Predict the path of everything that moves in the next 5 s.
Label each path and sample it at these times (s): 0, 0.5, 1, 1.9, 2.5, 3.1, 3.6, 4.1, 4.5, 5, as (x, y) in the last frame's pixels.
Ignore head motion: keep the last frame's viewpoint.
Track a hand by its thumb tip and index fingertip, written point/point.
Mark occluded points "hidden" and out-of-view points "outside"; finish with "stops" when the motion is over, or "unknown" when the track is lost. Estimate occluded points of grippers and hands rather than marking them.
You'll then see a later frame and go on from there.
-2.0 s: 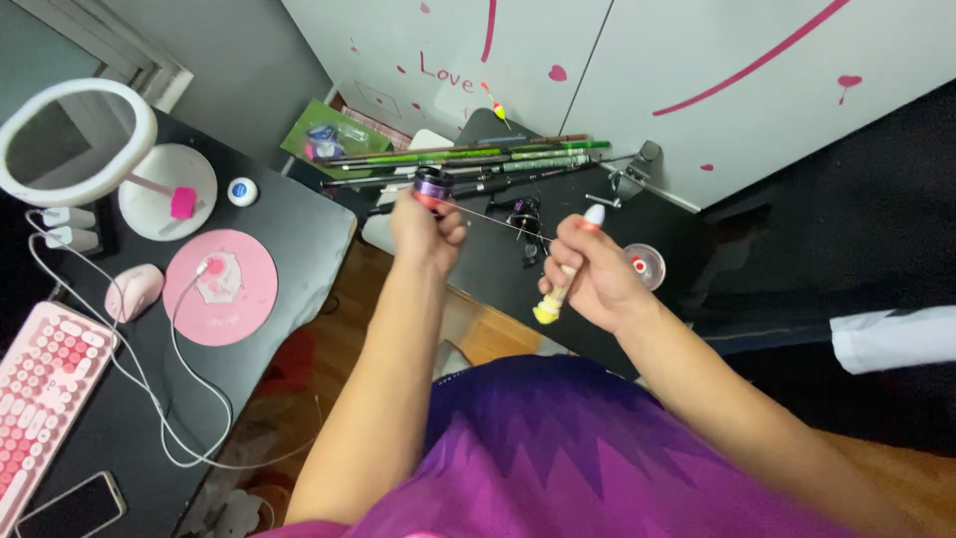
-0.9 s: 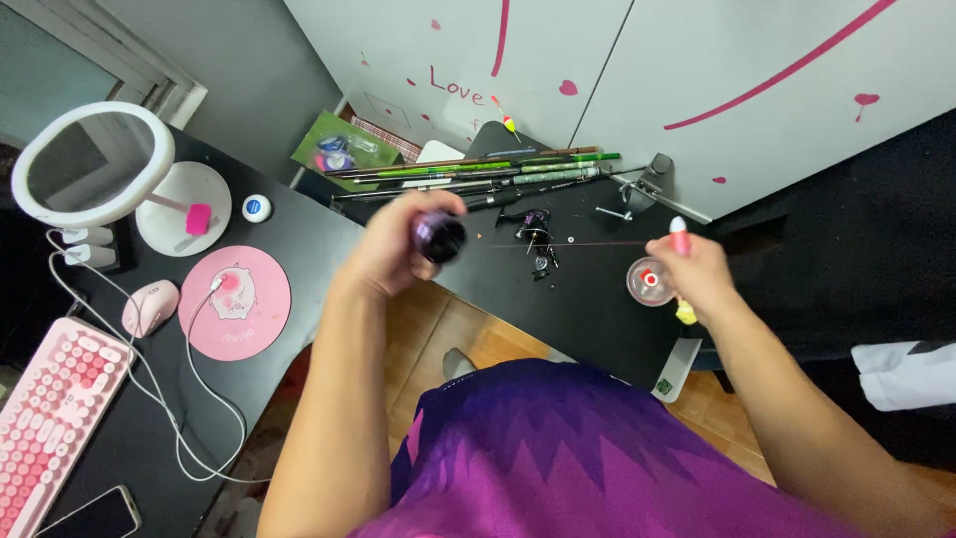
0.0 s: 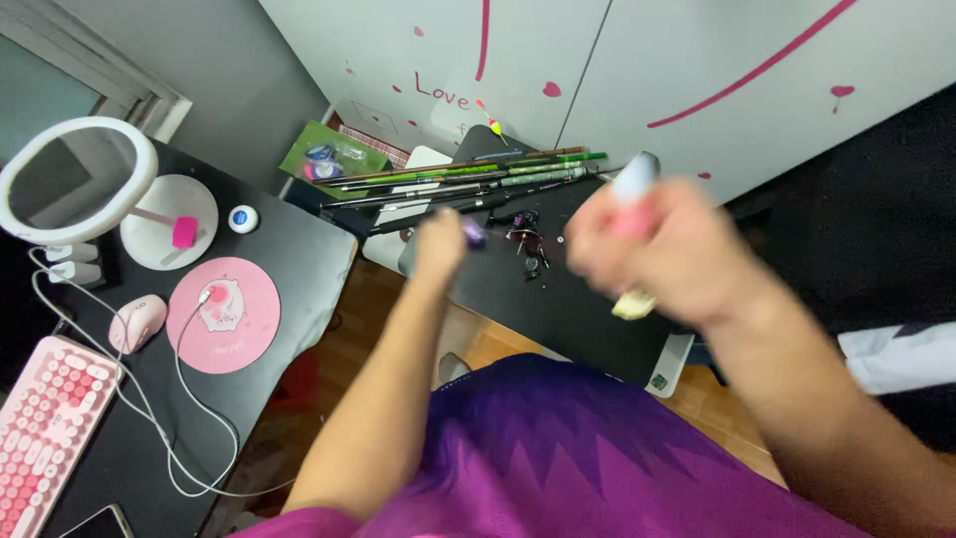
purple and black fishing reel spool: (471, 233) (390, 153) (553, 280) (527, 163) (539, 207) (463, 168) (383, 162) (318, 144) (488, 247) (505, 297)
pink and yellow chunky pen: (635, 239) (609, 277) (682, 126) (603, 263) (560, 271) (617, 252) (620, 272) (631, 290) (660, 283) (699, 186)
left hand: (448, 208)/(456, 235) (368, 116)/(384, 141) (555, 238)/(545, 254) (511, 119)/(503, 158) (527, 172)/(529, 194) (431, 146)/(467, 173) (349, 146)/(389, 166) (284, 137)/(326, 146) (497, 219)/(479, 253) (500, 270)/(500, 277)
right hand: (585, 252)/(586, 248) (570, 265)/(574, 271) (651, 106)/(671, 116) (565, 252)/(566, 255) (523, 252)/(529, 259) (620, 203)/(617, 226) (611, 236)/(622, 254) (594, 267)/(597, 272) (623, 264)/(630, 272) (678, 148)/(686, 156)

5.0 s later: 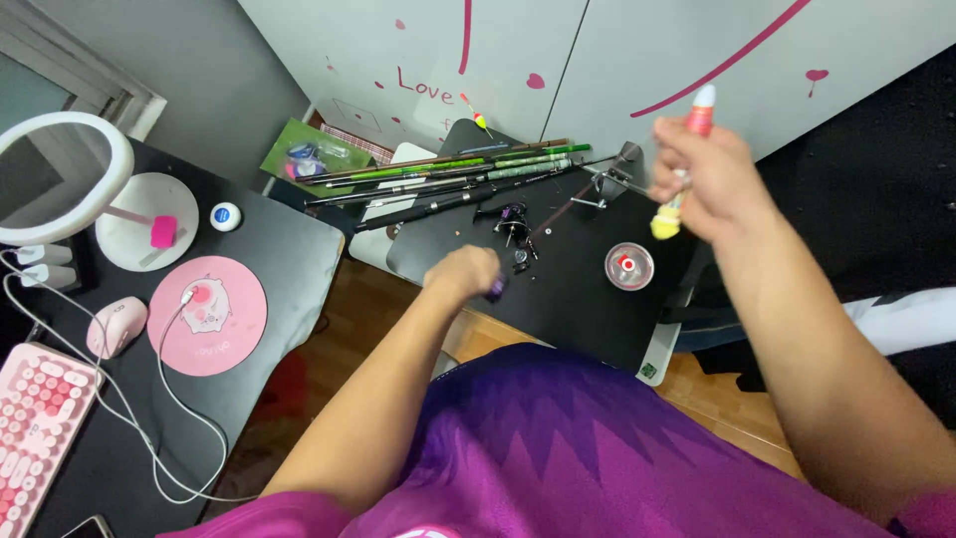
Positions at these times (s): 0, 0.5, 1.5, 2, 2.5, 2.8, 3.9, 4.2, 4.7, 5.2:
purple and black fishing reel spool: (494, 285) (394, 157) (506, 220) (519, 245) (505, 224) (459, 194) (488, 280) (521, 327) (463, 224) (523, 283)
pink and yellow chunky pen: (683, 164) (577, 305) (546, 269) (602, 252) (544, 285) (586, 240) (594, 266) (587, 223) (514, 293) (557, 257)
left hand: (489, 259)/(489, 266) (384, 148)/(392, 165) (482, 200)/(495, 226) (517, 237)/(517, 227) (485, 214)/(504, 236) (429, 178)/(463, 196) (481, 255)/(491, 273) (519, 303)/(511, 317) (453, 216)/(459, 235) (512, 242)/(499, 256)
right hand: (661, 127)/(669, 135) (536, 307)/(541, 311) (507, 263)/(512, 268) (567, 246)/(563, 250) (507, 275)/(512, 278) (585, 203)/(585, 210) (561, 262)/(579, 257) (549, 222)/(571, 223) (478, 303)/(487, 296) (515, 240)/(533, 238)

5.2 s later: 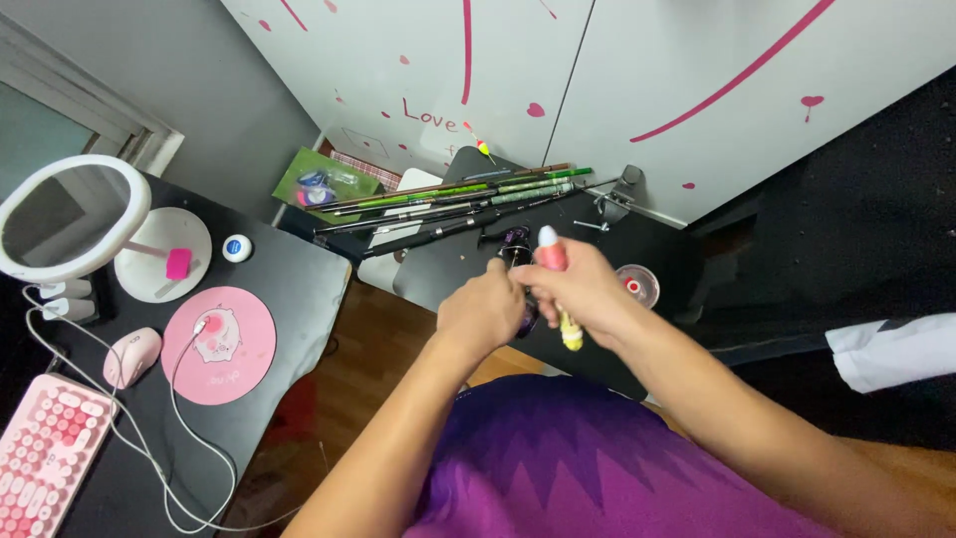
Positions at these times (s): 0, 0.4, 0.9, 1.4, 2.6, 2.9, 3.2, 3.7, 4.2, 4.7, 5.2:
purple and black fishing reel spool: (527, 312) (493, 231) (512, 240) (519, 270) (411, 240) (401, 229) (404, 216) (431, 191) (458, 192) (476, 186) (492, 201)
pink and yellow chunky pen: (560, 288) (534, 311) (580, 284) (549, 268) (583, 281) (582, 265) (603, 277) (629, 293) (668, 266) (686, 266) (688, 269)
left hand: (516, 273)/(504, 286) (463, 212)/(489, 234) (467, 188)/(491, 211) (502, 244)/(501, 258) (385, 226)/(400, 242) (384, 219)/(404, 228) (408, 214)/(417, 223) (402, 152)/(424, 182) (433, 160)/(459, 189) (458, 171)/(488, 187) (482, 172)/(491, 199)
right hand: (519, 272)/(537, 270) (508, 301)/(515, 302) (551, 262)/(563, 263) (517, 248)/(526, 256) (571, 243)/(558, 242) (572, 220)/(559, 226) (557, 251)/(554, 255) (580, 272)/(585, 283) (621, 253)/(622, 263) (637, 251)/(641, 261) (639, 252)/(639, 260)

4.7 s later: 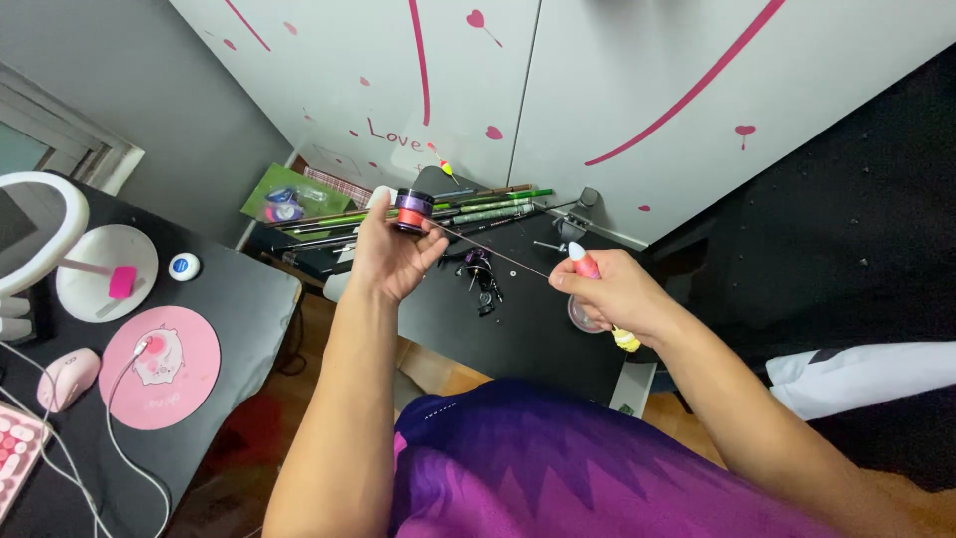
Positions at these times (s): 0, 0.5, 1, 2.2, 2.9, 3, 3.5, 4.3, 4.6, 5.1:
purple and black fishing reel spool: (411, 212) (426, 227) (438, 235) (466, 239) (475, 249) (476, 246) (482, 256) (491, 260) (487, 266) (500, 279)
pink and yellow chunky pen: (602, 296) (605, 299) (603, 299) (602, 295) (592, 296) (591, 295) (587, 296) (575, 296) (561, 292) (563, 301)
left hand: (393, 197)/(423, 213) (415, 199)/(427, 225) (441, 208)/(437, 226) (463, 218)/(470, 233) (477, 226)/(470, 239) (473, 223)/(479, 235) (501, 236)/(488, 244) (484, 229)/(503, 243) (488, 235)/(488, 254) (509, 257)/(511, 258)
right hand: (556, 279)/(560, 290) (558, 280)/(560, 288) (558, 281)/(561, 288) (558, 277)/(560, 286) (547, 275)/(551, 286) (547, 277)/(550, 286) (542, 277)/(544, 286) (533, 276)/(535, 286) (520, 273)/(523, 280) (521, 284)/(524, 296)

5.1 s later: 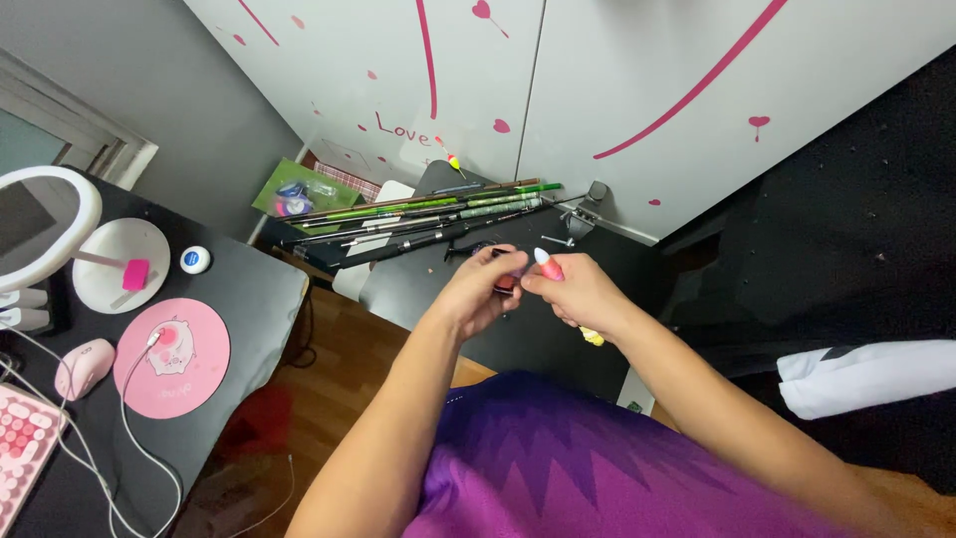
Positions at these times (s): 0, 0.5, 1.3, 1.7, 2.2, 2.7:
purple and black fishing reel spool: (505, 275) (508, 266) (508, 266) (509, 270) (481, 267) (447, 266)
left hand: (514, 252)/(516, 254) (533, 247)/(531, 268) (532, 249)/(525, 255) (522, 247)/(523, 257) (490, 243)/(490, 257) (459, 243)/(457, 257)
right hand: (526, 280)/(529, 293) (525, 275)/(527, 283) (519, 279)/(523, 283) (528, 275)/(535, 280) (535, 278)/(549, 282) (537, 287)/(551, 286)

